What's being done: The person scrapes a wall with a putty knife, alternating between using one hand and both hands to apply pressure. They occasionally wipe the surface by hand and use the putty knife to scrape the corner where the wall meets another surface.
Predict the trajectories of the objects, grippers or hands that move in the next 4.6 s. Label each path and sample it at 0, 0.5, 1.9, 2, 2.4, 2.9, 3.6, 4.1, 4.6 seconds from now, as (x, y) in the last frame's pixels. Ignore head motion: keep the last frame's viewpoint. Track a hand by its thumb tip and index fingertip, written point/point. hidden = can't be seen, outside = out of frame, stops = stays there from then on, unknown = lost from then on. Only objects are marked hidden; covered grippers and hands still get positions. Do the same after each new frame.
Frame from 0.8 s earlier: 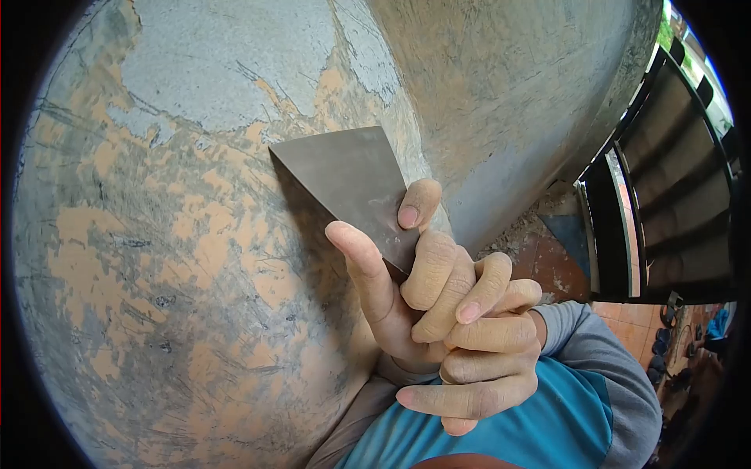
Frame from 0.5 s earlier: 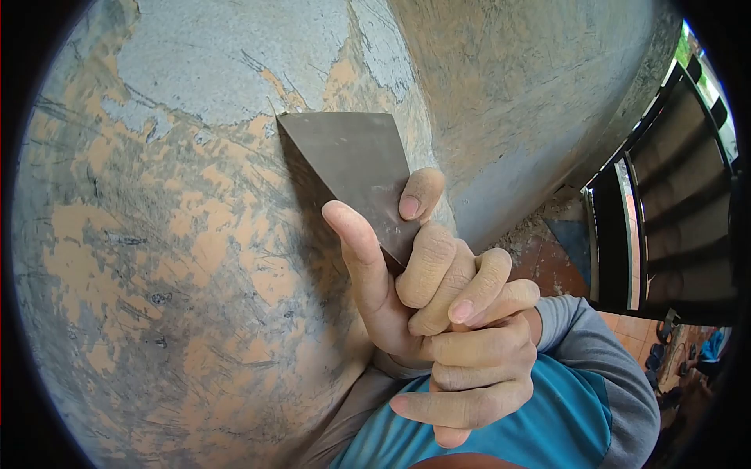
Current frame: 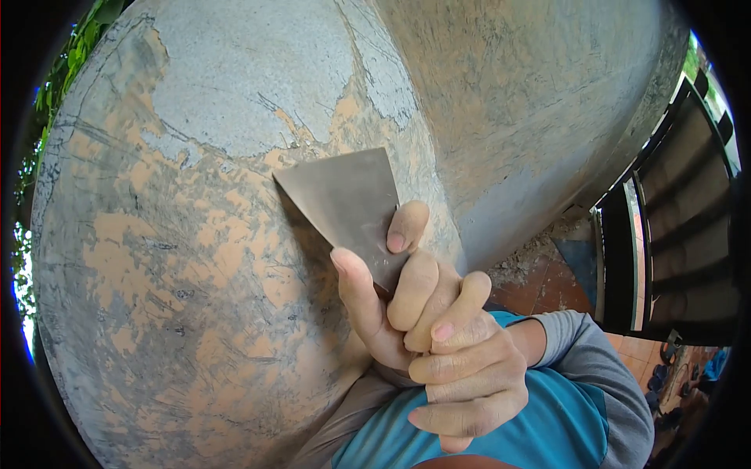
metal putty knife with wooden handle: (370, 240) (380, 229) (436, 200) (438, 208) (444, 178) (432, 175) (413, 320) (459, 316) (483, 257)
left hand: (315, 244)/(393, 241) (330, 218)/(397, 220) (410, 198)/(441, 215) (411, 195)/(442, 211) (409, 204)/(439, 217) (414, 182)/(425, 197) (445, 326)/(422, 314) (478, 308)/(468, 302) (527, 384)/(530, 388)
right hand: (438, 448)/(413, 398) (460, 446)/(428, 392) (431, 340)/(437, 328) (436, 353)/(442, 340) (449, 314)/(443, 313) (406, 370)/(428, 351) (452, 394)/(453, 370) (484, 335)/(478, 325) (498, 265)/(510, 269)

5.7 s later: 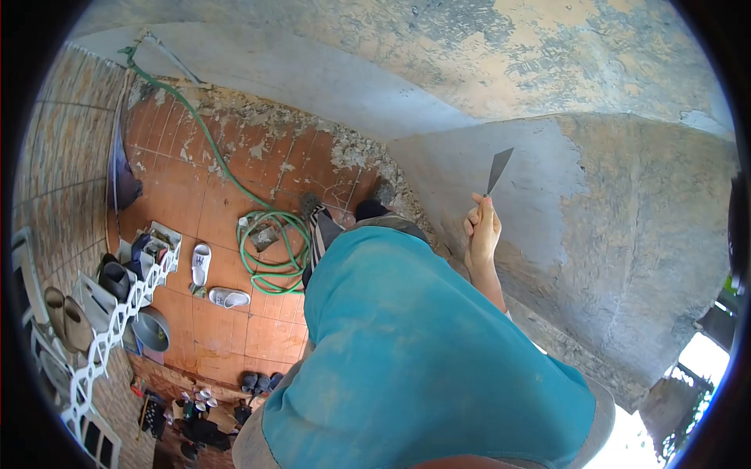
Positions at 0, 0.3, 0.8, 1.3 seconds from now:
metal putty knife with wooden handle: (493, 183) (504, 155) (554, 166) (626, 157)
left hand: (294, 275)/(307, 272) (208, 233)/(214, 215) (368, 254)/(363, 258) (426, 130)/(396, 109)
right hand: (489, 196)/(471, 197) (502, 175)/(489, 171) (546, 184)/(551, 174) (614, 178)/(621, 157)

